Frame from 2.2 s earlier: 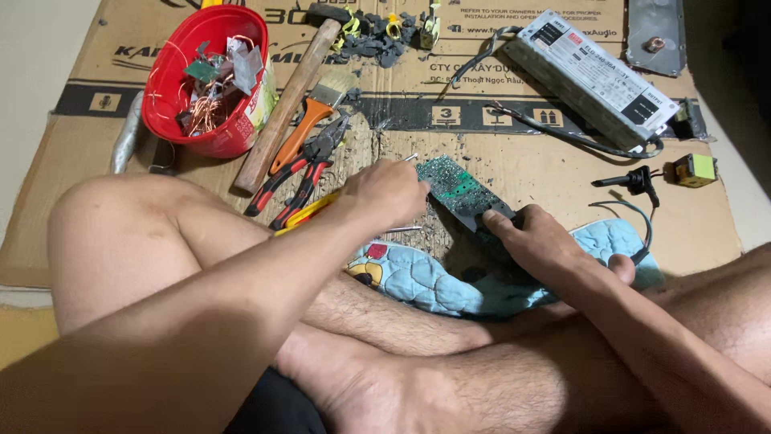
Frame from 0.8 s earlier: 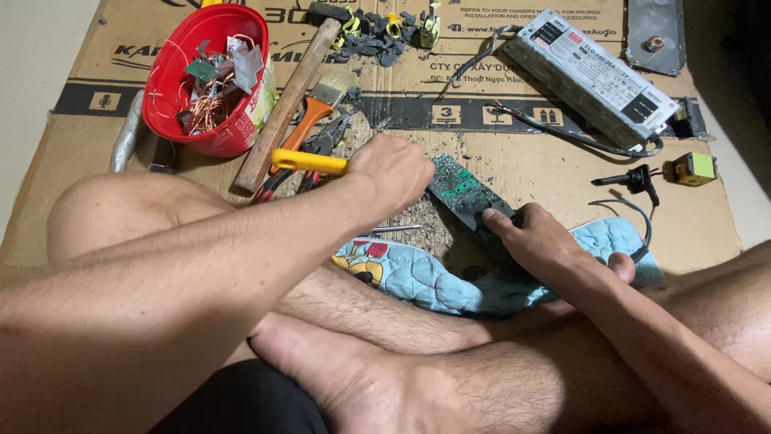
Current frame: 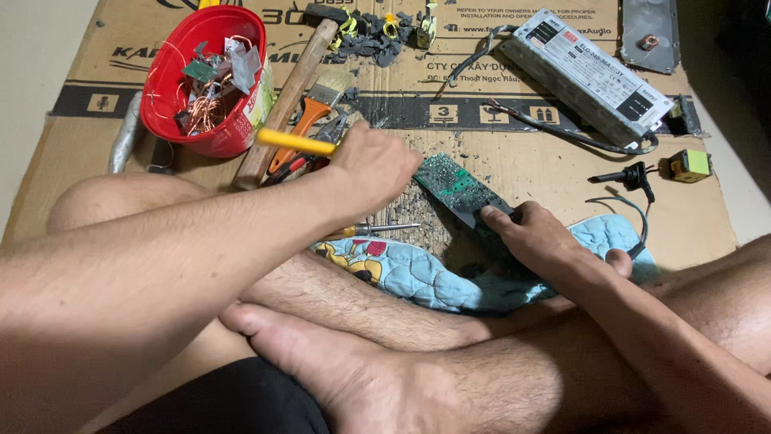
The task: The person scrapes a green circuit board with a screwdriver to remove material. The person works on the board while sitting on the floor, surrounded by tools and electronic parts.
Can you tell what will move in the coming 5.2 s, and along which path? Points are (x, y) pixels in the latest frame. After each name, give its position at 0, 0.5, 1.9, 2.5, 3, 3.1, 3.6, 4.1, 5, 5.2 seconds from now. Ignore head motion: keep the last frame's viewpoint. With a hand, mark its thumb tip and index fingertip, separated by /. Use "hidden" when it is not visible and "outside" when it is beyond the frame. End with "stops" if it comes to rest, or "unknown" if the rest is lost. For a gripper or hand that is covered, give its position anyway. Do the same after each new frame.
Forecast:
green circuit board with black potting and cable: (475, 205) (475, 207) (468, 192) (467, 190) (466, 190) (465, 190) (468, 190) (468, 193) (469, 194) (463, 200)
yellow-handled scraper knife: (320, 148) (324, 164) (329, 183) (332, 182) (339, 196) (330, 188) (335, 192) (324, 201) (342, 223) (338, 231)
left hand: (395, 168)/(383, 176) (398, 179)/(399, 183) (418, 195)/(408, 199) (424, 195)/(413, 196) (410, 211)/(417, 210) (413, 196)/(410, 196) (411, 209)/(408, 215) (413, 201)/(409, 208) (417, 214)/(420, 216) (414, 208)/(416, 208)
right hand: (486, 202)/(517, 221) (478, 209)/(512, 218) (445, 212)/(464, 167) (447, 211)/(461, 168) (446, 213)/(465, 168) (446, 211)/(463, 167) (446, 210)/(463, 167) (447, 217)/(462, 168) (465, 222)/(483, 178) (452, 227)/(475, 188)

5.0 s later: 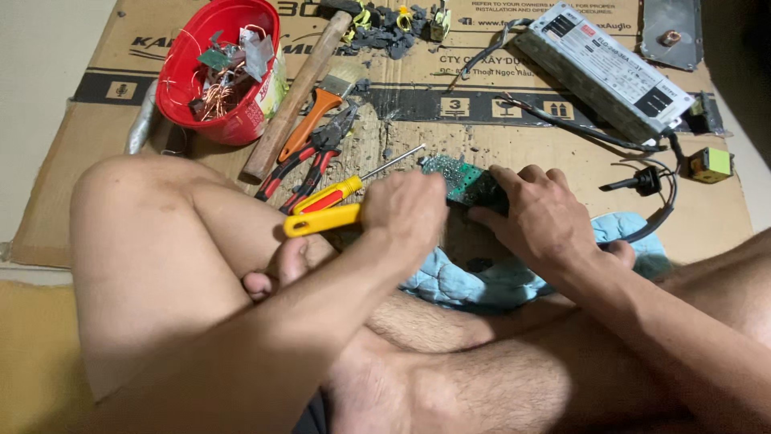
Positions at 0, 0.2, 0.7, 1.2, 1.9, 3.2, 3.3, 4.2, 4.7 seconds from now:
yellow-handled scraper knife: (349, 215) (345, 223) (332, 209) (334, 200) (332, 177) (336, 162) (330, 170) (332, 162) (319, 205)
left hand: (425, 208)/(428, 211) (422, 201)/(424, 202) (401, 197)/(406, 195) (426, 193)/(418, 202) (410, 178)/(418, 184) (411, 177)/(423, 174) (409, 189)/(415, 189) (423, 195)/(410, 196) (412, 201)/(407, 200)

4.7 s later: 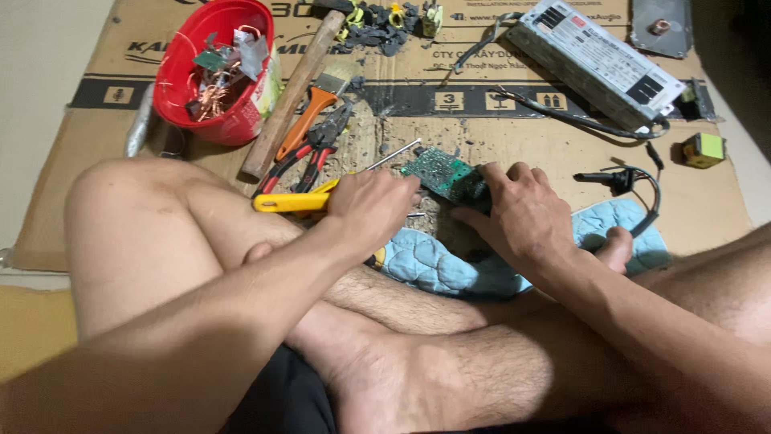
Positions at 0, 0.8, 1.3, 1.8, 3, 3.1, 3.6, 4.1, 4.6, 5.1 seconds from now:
yellow-handled scraper knife: (318, 201) (324, 212) (324, 218) (324, 224) (334, 219) (327, 212) (328, 211) (340, 224) stops
left hand: (410, 195)/(404, 194) (417, 187)/(407, 191) (424, 179)/(414, 190) (417, 182)/(404, 193) (432, 184)/(418, 193) (418, 176)/(405, 185) (418, 179)/(406, 185) (439, 180)/(426, 183) (416, 205)/(415, 200) (423, 187)/(417, 190)
right hand: (460, 215)/(484, 175) (457, 204)/(487, 176) (458, 199)/(484, 172) (457, 194)/(485, 169) (455, 194)/(485, 172) (456, 197)/(485, 174) (454, 197)/(485, 173) (462, 209)/(487, 171) (468, 217)/(504, 199) (468, 215)/(502, 201)

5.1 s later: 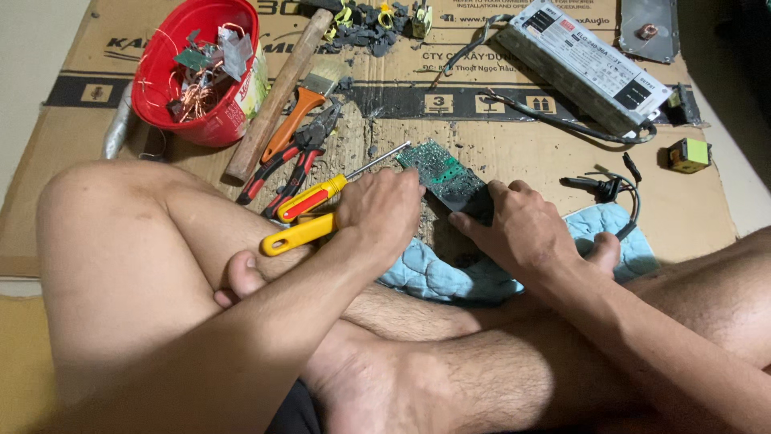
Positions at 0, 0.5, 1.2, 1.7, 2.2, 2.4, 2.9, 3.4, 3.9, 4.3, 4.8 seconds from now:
green circuit board with black potting and cable: (465, 193) (462, 191) (463, 193) (467, 195) (464, 195) (464, 194) (465, 194) (468, 181) (457, 203) (454, 205) (454, 211)
yellow-handled scraper knife: (324, 224) (324, 216) (327, 189) (367, 162) (317, 202) (322, 200) (360, 184) (275, 215) (309, 222) (316, 226) (304, 216)
left hand: (412, 192)/(407, 194) (413, 196)/(412, 198) (402, 186)/(406, 194) (425, 185)/(424, 189) (400, 204)/(400, 200) (396, 195)/(399, 198) (424, 192)/(422, 198) (390, 173)/(388, 181) (414, 187)/(406, 193) (424, 196)/(411, 200) (432, 192)/(420, 205)
right hand: (457, 220)/(492, 204) (458, 220)/(491, 203) (459, 220)/(490, 202) (457, 221)/(493, 203) (455, 221)/(491, 197) (456, 219)/(492, 196) (455, 224)/(492, 198) (467, 167)/(472, 177) (461, 194)/(457, 190) (462, 197)/(455, 193) (453, 192)/(452, 199)

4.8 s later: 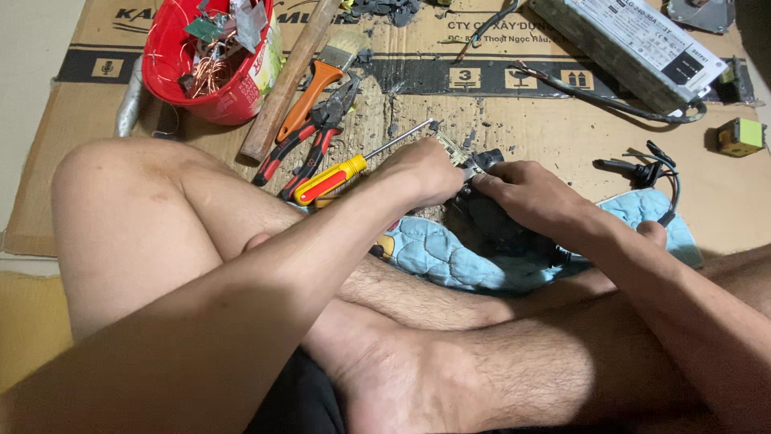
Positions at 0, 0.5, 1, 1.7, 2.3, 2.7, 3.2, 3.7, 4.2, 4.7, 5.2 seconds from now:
green circuit board with black potting and cable: (479, 193) (467, 186) (475, 184) (474, 195) (470, 219) (471, 214) (461, 215) (465, 220) (461, 217) (472, 227) (468, 219)
yellow-handled scraper knife: (319, 198) (307, 186) (293, 188) (301, 179) stops
small amber-handled screwdriver: (400, 210) (400, 210) (400, 210) hidden hidden hidden hidden hidden hidden hidden (423, 203)
left hand: (457, 172)/(443, 186) (386, 159)/(399, 143) (357, 166)/(364, 148) (425, 180)/(419, 183) (431, 219)/(434, 216) (436, 228)/(436, 219) (404, 213)/(432, 190) (435, 224)/(446, 215) (412, 209)/(437, 197) (445, 203)/(439, 207) (434, 183)/(432, 201)
right hand: (480, 173)/(477, 181) (450, 189)/(478, 198) (457, 212)/(503, 201) (451, 192)/(461, 234) (441, 210)/(459, 240) (443, 212)/(470, 238) (432, 215)/(463, 242) (429, 218)/(468, 244) (440, 210)/(474, 236) (452, 211)/(479, 238) (437, 216)/(471, 241)

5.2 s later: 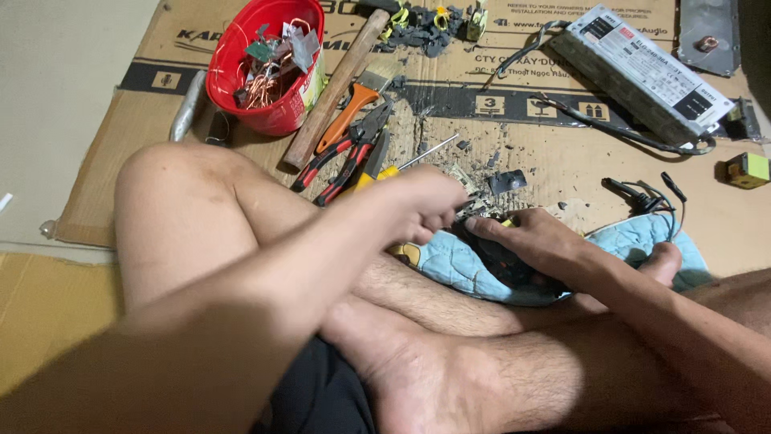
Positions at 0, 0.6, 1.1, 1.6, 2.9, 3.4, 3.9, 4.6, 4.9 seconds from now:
left hand: (461, 195)/(458, 212) (470, 216)/(466, 226) (436, 204)/(439, 221) (434, 206)/(444, 200) (427, 196)/(422, 217) (443, 202)/(435, 228) (438, 204)/(447, 207) (421, 219)/(451, 206) (434, 220)/(449, 214)
right hand: (461, 227)/(490, 254) (468, 220)/(490, 250) (457, 226)/(487, 255) (462, 225)/(488, 252) (447, 229)/(485, 242) (449, 231)/(491, 225) (455, 225)/(479, 249) stops

